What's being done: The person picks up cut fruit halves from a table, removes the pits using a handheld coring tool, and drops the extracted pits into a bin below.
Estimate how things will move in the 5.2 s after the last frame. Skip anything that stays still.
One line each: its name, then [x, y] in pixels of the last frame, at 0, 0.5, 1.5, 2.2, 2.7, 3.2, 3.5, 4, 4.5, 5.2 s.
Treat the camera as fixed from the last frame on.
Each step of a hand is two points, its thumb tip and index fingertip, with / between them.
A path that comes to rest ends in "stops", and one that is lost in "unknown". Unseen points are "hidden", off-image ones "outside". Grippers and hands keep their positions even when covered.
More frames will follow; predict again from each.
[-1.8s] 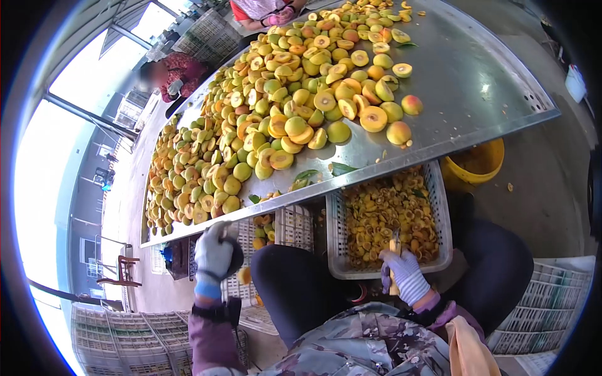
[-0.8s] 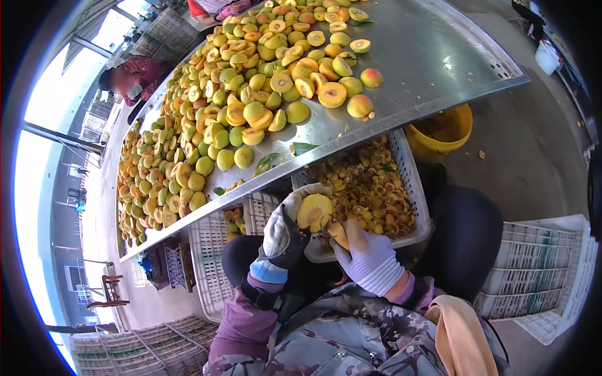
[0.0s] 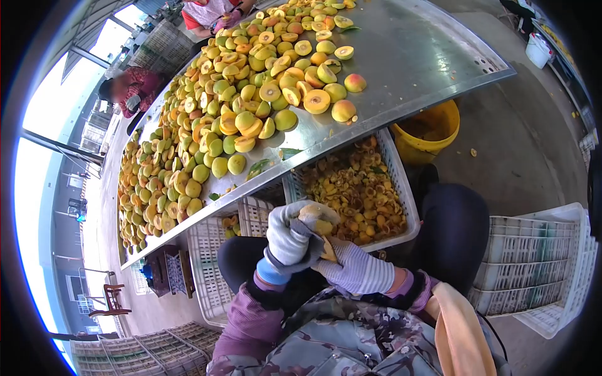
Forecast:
wooden-handled coring tool: [326, 248] [330, 248] [318, 265] [352, 232] [351, 215] [310, 234] [307, 234] [312, 254] [313, 256] [315, 259]
yellow peach half: [321, 226] [325, 226] [318, 245] [199, 277] hidden hidden hidden hidden hidden hidden
yellow-green peach half: [236, 164] [236, 164] [236, 164] [236, 164] [234, 159] [284, 218] [290, 227] [296, 232] [306, 217] [299, 228]
left hand: [314, 211]/[330, 221] [306, 196]/[335, 216] [301, 213]/[331, 236] [181, 245]/[175, 239] [232, 165]/[230, 150] [251, 199]/[289, 196] [259, 211]/[296, 207] [282, 215]/[306, 227] [296, 211]/[300, 219] [316, 224]/[312, 229]
right hand: [312, 266]/[311, 254] [315, 268]/[313, 265] [311, 279]/[322, 288] [342, 230]/[344, 237] [339, 220]/[342, 224] [311, 245]/[317, 226] [315, 250]/[315, 228] [298, 270]/[296, 246] [299, 274]/[294, 253] [298, 270]/[300, 263]

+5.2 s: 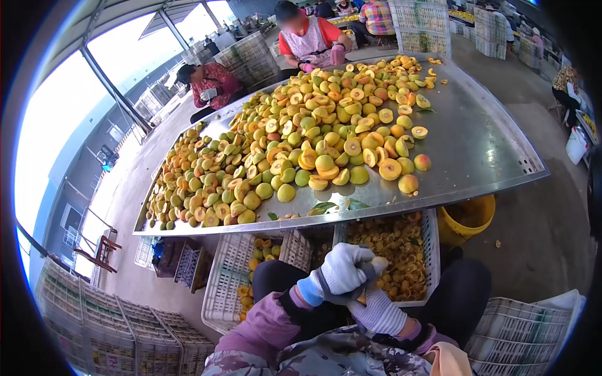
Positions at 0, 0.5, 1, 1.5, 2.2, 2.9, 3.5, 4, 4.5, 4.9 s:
wooden-handled coring tool: [361, 294] [357, 290] [356, 276] [387, 282] [389, 303] [367, 275] [438, 244] [455, 233] [454, 228] [457, 237]
yellow-green peach half: [366, 264] [361, 269] [331, 251] [230, 256] hidden hidden hidden hidden hidden hidden
left hand: [380, 264]/[372, 268] [351, 240]/[371, 265] [310, 234]/[341, 235] [234, 254]/[243, 244] [265, 330]/[265, 331] [246, 320]/[248, 318] [239, 139]/[242, 136] [307, 125]/[300, 113] [330, 138]/[322, 134] [315, 163]/[314, 154]
right hand: [343, 299]/[347, 295] [346, 305]/[351, 311] [352, 281]/[359, 270] [383, 290]/[394, 277] [381, 310]/[394, 299] [356, 287]/[373, 277] [423, 253]/[427, 253] [444, 239]/[445, 238] [443, 233]/[445, 230] [445, 241]/[446, 242]

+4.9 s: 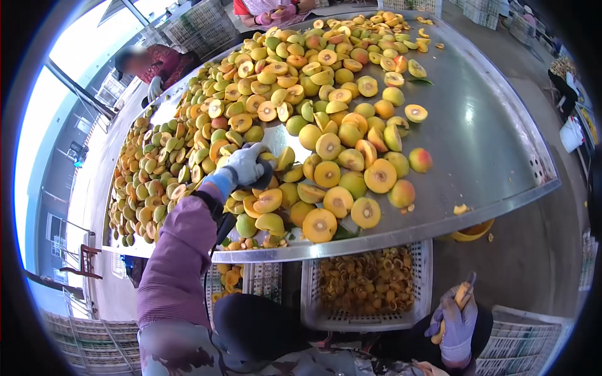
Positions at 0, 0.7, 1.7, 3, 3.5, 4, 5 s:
wooden-handled coring tool: [463, 294] [421, 310] [343, 325] [347, 324] [347, 327] [340, 323] [337, 330]
orange-yellow peach half: [320, 226] [313, 246] [330, 309] [326, 291] [324, 292] [326, 304] [330, 313]
left hand: [268, 166]/[267, 151] [274, 249]/[323, 249] [311, 338]/[345, 311] [302, 305]/[333, 300] [304, 311]/[317, 284] [317, 327]/[326, 302] [320, 341]/[343, 317]
right hand: [447, 298]/[448, 297] [407, 320]/[419, 307] [345, 338]/[355, 326] [342, 336]/[358, 321] [344, 336]/[357, 324] [338, 337]/[351, 321] [322, 342]/[333, 326]

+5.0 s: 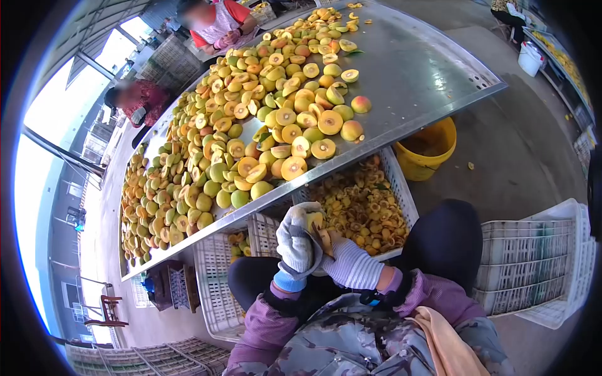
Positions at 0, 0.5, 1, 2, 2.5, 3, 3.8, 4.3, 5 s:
wooden-handled coring tool: [325, 241] [335, 225] [325, 233] [326, 252] [327, 267] [343, 241] [351, 225] [329, 238] [324, 244]
orange-yellow peach half: [315, 226] [301, 224] [309, 228] [322, 231] [322, 243] hidden hidden hidden hidden
yellow peach half: [256, 173] [256, 173] [256, 173] [256, 173] [256, 173] [256, 173] [249, 171] [317, 223] [316, 234]
left hand: [296, 217]/[316, 207] [289, 214]/[300, 211] [290, 219]/[311, 207] [319, 216]/[329, 216] [325, 239]/[329, 237] [206, 251]/[201, 249] [245, 176]/[241, 168] [296, 218]/[322, 206] [296, 226]/[317, 216]
right hand: [316, 254]/[323, 240] [333, 239]/[341, 227] [330, 246]/[336, 231] [316, 269]/[317, 262] [317, 287]/[321, 285] [334, 252]/[342, 260] [340, 237]/[346, 245] [330, 253]/[340, 237] [327, 261]/[333, 242]

